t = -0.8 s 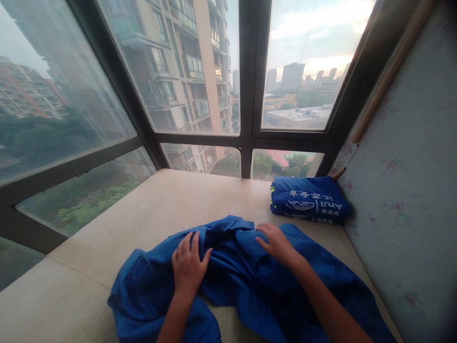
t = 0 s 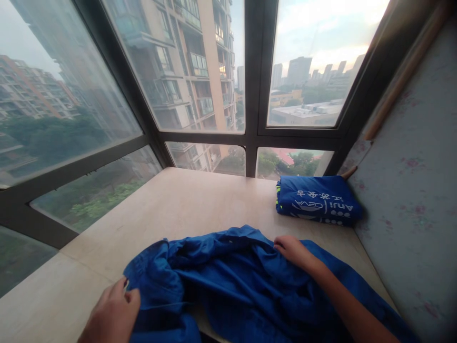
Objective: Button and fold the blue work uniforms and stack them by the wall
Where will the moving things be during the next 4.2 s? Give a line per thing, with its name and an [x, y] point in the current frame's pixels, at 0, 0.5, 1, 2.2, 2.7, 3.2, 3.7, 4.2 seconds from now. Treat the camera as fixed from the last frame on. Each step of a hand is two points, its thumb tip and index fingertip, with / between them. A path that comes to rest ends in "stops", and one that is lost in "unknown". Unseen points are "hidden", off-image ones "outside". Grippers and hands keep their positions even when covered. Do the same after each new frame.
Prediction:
blue work jacket with reflective stripes: [239, 284] [241, 275] [241, 267] hidden [227, 243] [233, 227] [230, 243] [232, 241]
left hand: [130, 289]/[129, 283] [198, 237]/[202, 235] [189, 223]/[191, 221] unknown
right hand: [274, 247]/[273, 251] [270, 241]/[269, 242] [280, 213]/[277, 210] unknown

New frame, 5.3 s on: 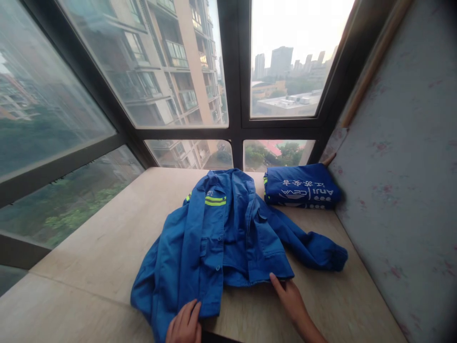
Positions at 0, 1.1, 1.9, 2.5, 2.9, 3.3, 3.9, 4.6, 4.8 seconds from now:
blue work jacket with reflective stripes: [221, 238] [220, 246] [229, 243] [225, 251] [226, 256] [229, 256] [231, 256] [232, 254] [232, 250]
left hand: [193, 321]/[202, 303] [202, 321]/[215, 306] [150, 268]/[153, 262] [193, 285]/[199, 271] [228, 317]/[236, 309] [238, 299]/[240, 294] [243, 285]/[245, 278] [243, 278]/[242, 280] [240, 262]/[239, 266]
right hand: [274, 276]/[271, 273] [281, 269]/[274, 257] [266, 302]/[253, 297] [267, 341]/[270, 333] [272, 266]/[267, 255] [274, 256]/[267, 245] [267, 265]/[263, 259] [267, 267]/[260, 259] [268, 263]/[260, 258]

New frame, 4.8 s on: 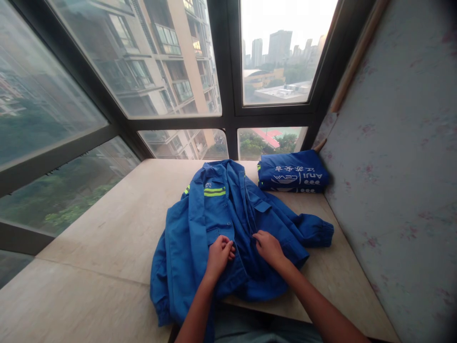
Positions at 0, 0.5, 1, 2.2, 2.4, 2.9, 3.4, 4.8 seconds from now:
blue work jacket with reflective stripes: [225, 232] [230, 231] [230, 234] [229, 232] [228, 232] [228, 232] [228, 233] [232, 246]
left hand: [233, 241]/[232, 245] [250, 241]/[249, 242] [249, 242]/[248, 242] [250, 241]/[249, 245] [248, 240]/[247, 243] [248, 241]/[247, 244] [247, 241]/[248, 244] [252, 264]/[251, 262]
right hand: [259, 242]/[251, 238] [258, 238]/[252, 234] [255, 246]/[249, 240] [252, 254]/[247, 242] [255, 245]/[248, 241] [252, 243]/[252, 247] [252, 242]/[250, 243] [256, 256]/[257, 260]

